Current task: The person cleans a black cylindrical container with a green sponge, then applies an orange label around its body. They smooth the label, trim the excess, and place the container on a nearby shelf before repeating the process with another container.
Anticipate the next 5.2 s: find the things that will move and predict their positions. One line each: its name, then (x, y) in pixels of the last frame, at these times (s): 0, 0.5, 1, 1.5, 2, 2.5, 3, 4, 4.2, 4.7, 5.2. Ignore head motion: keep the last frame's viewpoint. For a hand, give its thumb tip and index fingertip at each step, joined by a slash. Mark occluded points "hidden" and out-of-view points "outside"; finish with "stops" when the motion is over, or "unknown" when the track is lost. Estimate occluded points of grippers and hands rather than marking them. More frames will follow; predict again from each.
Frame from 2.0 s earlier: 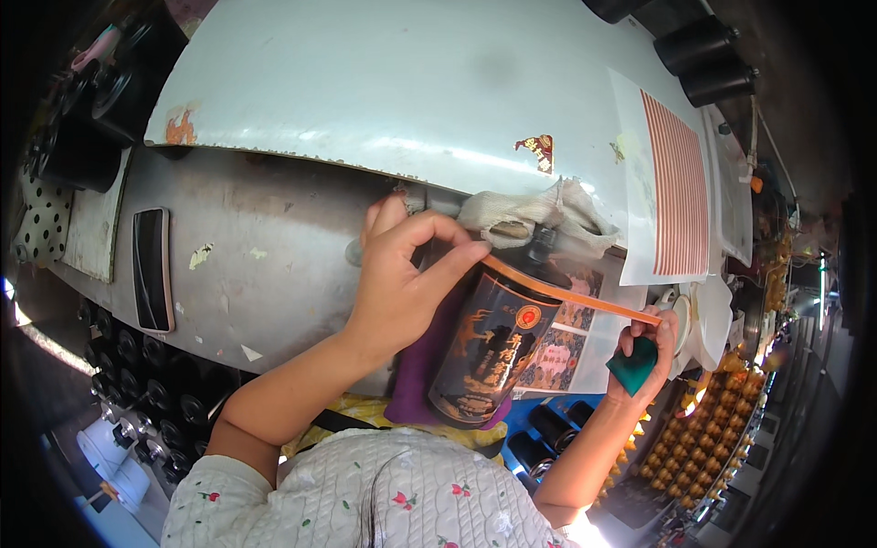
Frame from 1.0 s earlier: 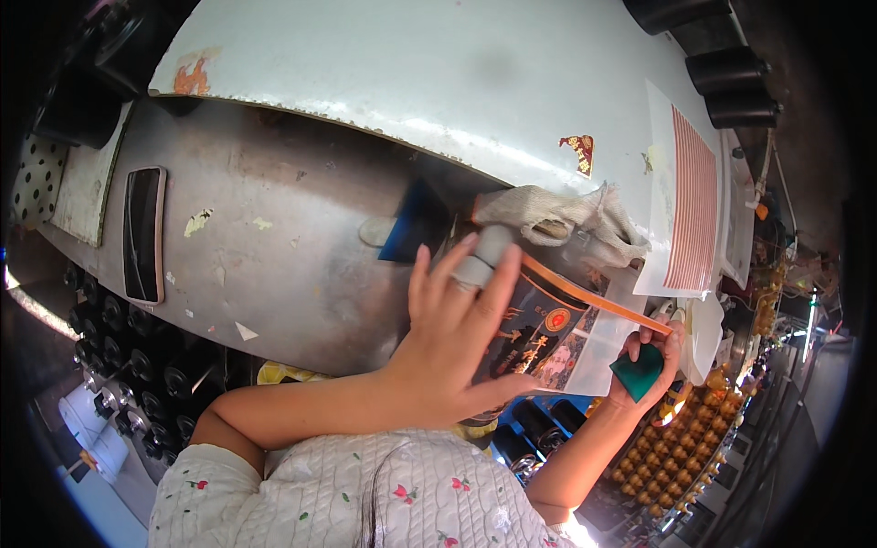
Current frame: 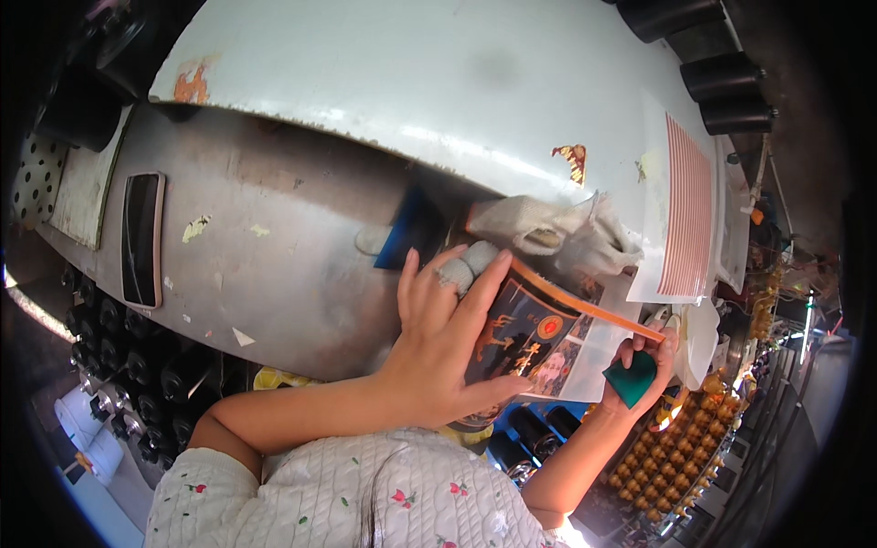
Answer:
black bottle with gold decal: (513, 337) (521, 333) (518, 334) (509, 326) (506, 327) (513, 326) (498, 331) (455, 313) (461, 294) (507, 335) (486, 329)
orange decal strip: (573, 301) (574, 308) (570, 308) (571, 299) (570, 305) (559, 296) (540, 296) (518, 270) (497, 235) (539, 280) (507, 278)
green squeegee: (630, 378) (627, 380) (622, 386) (612, 383) (612, 407) (589, 378) (573, 387) (547, 365) (676, 427) (615, 412) (525, 384)
left hand: (526, 390)/(498, 260) (527, 402)/(546, 316) (510, 389)/(506, 272) (534, 383)/(573, 339) (498, 388)/(481, 259) (516, 378)/(579, 338) (488, 376)/(473, 249) (469, 352)/(450, 228) (454, 316)/(453, 220) (477, 363)/(527, 290) (482, 377)/(454, 248)
right hand: (669, 341)/(660, 338) (666, 341)/(656, 345) (665, 343)/(652, 349) (653, 342)/(644, 343) (643, 351)/(663, 355) (617, 327)/(639, 319) (597, 328)/(629, 321) (581, 303)/(599, 295) (700, 397)/(731, 402) (650, 412)/(667, 391) (533, 326)/(552, 282)

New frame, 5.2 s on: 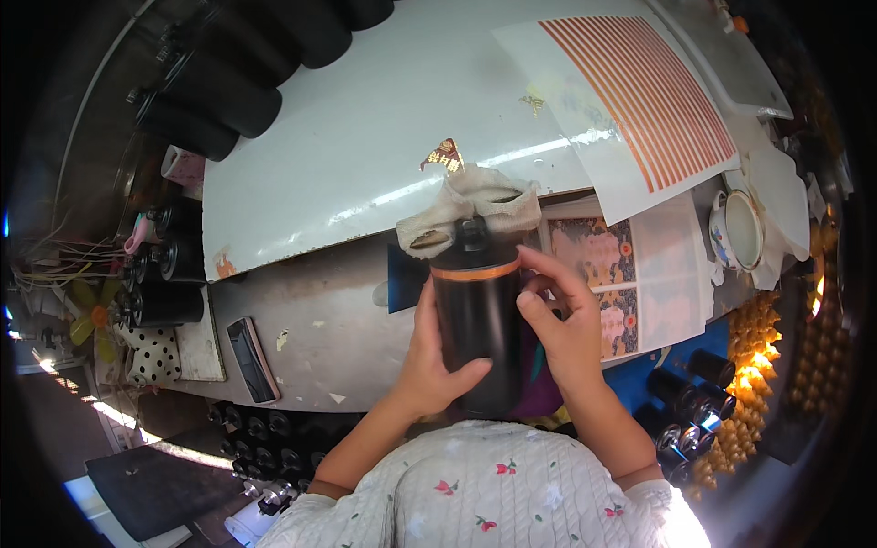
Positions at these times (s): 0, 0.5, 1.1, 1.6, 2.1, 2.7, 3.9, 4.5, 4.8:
green squeegee: (539, 356) (528, 349) (549, 344) (554, 335) (542, 340) (540, 328) hidden hidden hidden
left hand: (492, 363)/(435, 271) (498, 364)/(426, 270) (495, 367)/(451, 278) (508, 356)/(515, 293) (513, 367)/(455, 283) (484, 367)/(409, 279) (495, 371)/(449, 283) (499, 359)/(508, 301) (510, 343)/(517, 285)
right hand: (518, 300)/(521, 252) (514, 293)/(524, 258) (531, 270)/(539, 269) (531, 266)/(536, 262) (520, 271)/(531, 267) (520, 269)/(531, 264) (498, 324)/(479, 274) (512, 312)/(514, 251) (521, 308)/(552, 237)

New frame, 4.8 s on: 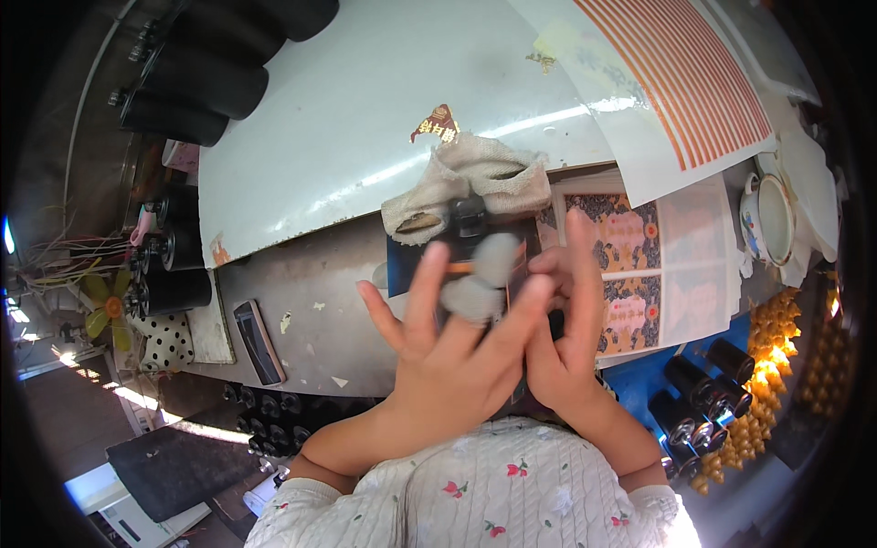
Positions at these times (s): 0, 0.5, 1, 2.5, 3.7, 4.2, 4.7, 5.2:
black bottle with gold decal: (477, 308) (476, 294) (482, 307) (477, 315) (474, 292) (474, 295) (476, 287) (500, 284)
orange decal strip: (462, 267) (467, 248) (468, 248) (467, 254) (472, 240) (468, 224) (470, 218) (485, 205)
orange decal strip: (641, 75) (641, 75) (641, 75) (641, 75) (641, 75) (641, 75) (622, 67) (715, 293)
green squeegee: hidden (541, 266) (547, 258) (543, 252) (577, 251) (652, 286) (624, 216) (700, 428)
left hand: (517, 339)/(525, 275) (512, 386)/(536, 353) (496, 386)/(487, 349) (506, 419)/(437, 310) (530, 388)/(554, 323) (493, 377)/(433, 314) (491, 377)/(429, 310) (499, 371)/(438, 312)
right hand: (531, 299)/(568, 218) (564, 262)/(581, 208) (542, 249)/(565, 209) (545, 252)/(563, 212) (583, 251)/(600, 219) (680, 229)/(676, 213) (667, 165)/(656, 172) (764, 376)/(760, 379)

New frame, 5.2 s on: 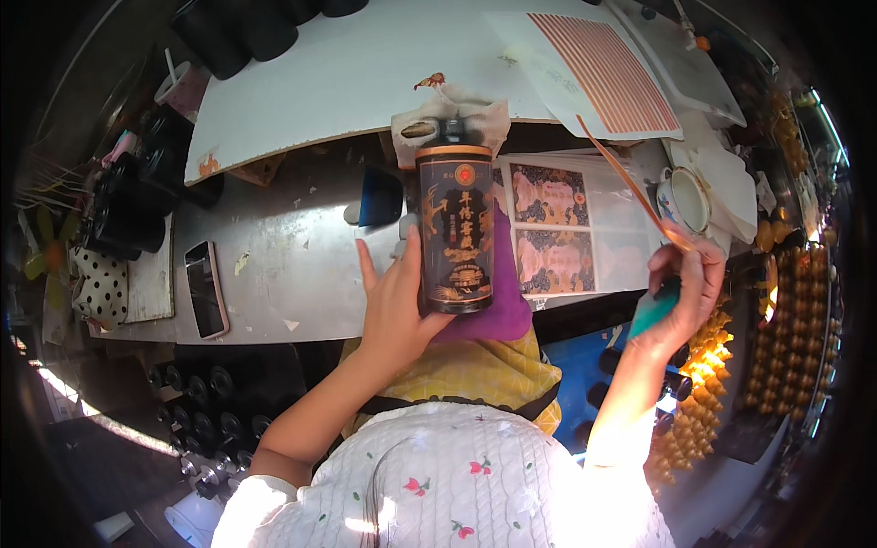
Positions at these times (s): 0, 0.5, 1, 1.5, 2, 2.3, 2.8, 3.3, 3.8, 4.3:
orange decal strip: (630, 182) (533, 412) (480, 319) (501, 303) (498, 295) (459, 312) (451, 310) (439, 310) (431, 312) (409, 314)
green squeegee: (654, 310) (608, 416) (592, 355) (594, 335) (584, 323) (511, 356) (529, 350) (541, 347) (536, 348) (529, 343)
left hand: (454, 305)/(410, 225) (489, 365)/(485, 264) (428, 316)/(420, 323) (434, 309)/(423, 310) (437, 308)/(423, 310) (423, 303)/(420, 308) (425, 303)/(421, 305) (409, 310)/(393, 280) (450, 322)/(415, 270) (457, 301)/(431, 261)
right hand: (693, 249)/(690, 251) (620, 348)/(628, 342) (592, 292)/(595, 294) (591, 286)/(591, 291) (595, 275)/(586, 267) (507, 300)/(507, 282) (505, 296)/(518, 299) (520, 289)/(526, 289) (511, 292)/(519, 260) (493, 298)/(509, 255)

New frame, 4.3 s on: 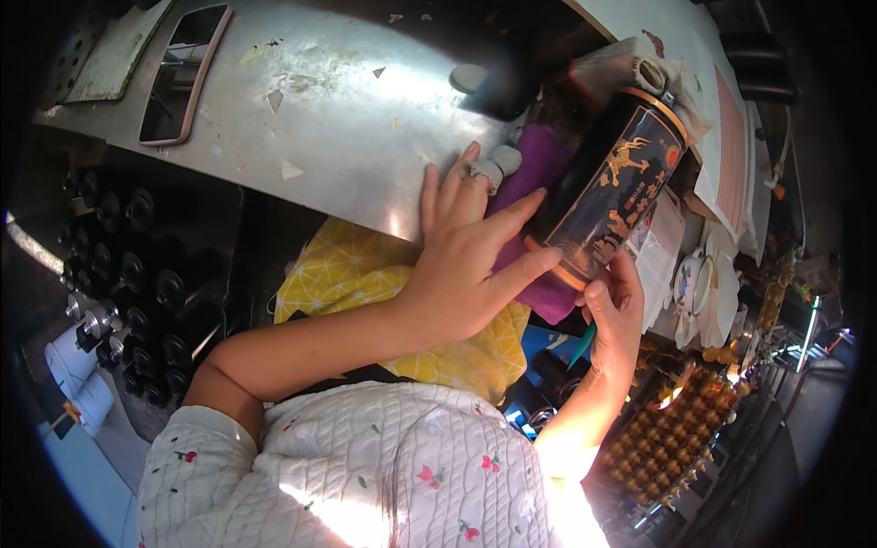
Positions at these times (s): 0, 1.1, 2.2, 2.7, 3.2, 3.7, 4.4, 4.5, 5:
orange decal strip: (658, 105) (656, 108) (657, 110) (653, 114) (654, 124) (651, 115) (649, 119) (647, 122) (648, 127)
orange decal strip: (556, 269) (567, 279) (557, 271) (542, 274) (541, 254) (541, 243) (530, 251) (530, 255) (539, 275)
green squeegee: (582, 344) (585, 343) (581, 344) (570, 342) (541, 310) (530, 305) (536, 327) (538, 329) (561, 350)
left hand: (546, 261)/(533, 195) (524, 337)/(552, 252) (513, 352)/(521, 247) (497, 366)/(519, 265) (501, 327)/(553, 272) (526, 292)/(572, 219) (535, 254)/(582, 167) (532, 255)/(579, 168) (528, 269)/(558, 156)
right hand: (591, 283)/(593, 239) (594, 287)/(605, 228) (586, 280)/(600, 230) (571, 275)/(590, 224) (589, 245)/(580, 205) (572, 255)/(555, 226) (556, 272)/(554, 262) (557, 271)/(556, 266) (562, 285)/(569, 282)

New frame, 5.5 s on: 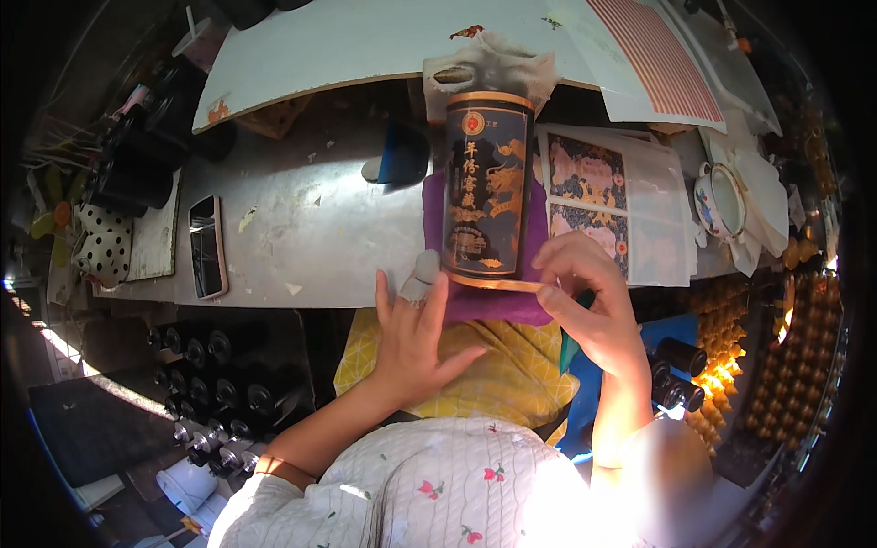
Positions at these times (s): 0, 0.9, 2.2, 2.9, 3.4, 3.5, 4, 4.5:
black bottle with gold decal: (486, 188) (487, 188) (477, 184) (477, 187) (468, 184) (469, 185) (464, 182) (479, 181)
orange decal strip: (491, 97) (491, 95) (489, 90) (489, 87) (481, 86) (482, 87) (475, 85) (492, 92)
green squeegee: (569, 348) (571, 341) (553, 338) (567, 340) (568, 346) (570, 350) (563, 336) (553, 342)
left hand: (480, 348)/(439, 271) (493, 349)/(467, 282) (484, 281)/(464, 184) (496, 352)/(459, 280) (470, 314)/(448, 257) (473, 321)/(452, 267) (483, 329)/(474, 278) (502, 280)/(501, 185)
right hand: (540, 296)/(552, 292) (552, 285)/(559, 291) (531, 279)/(542, 285) (547, 283)/(554, 287) (548, 291)/(557, 296) (552, 291)/(561, 296) (547, 282)/(555, 286) (537, 287)/(545, 289)

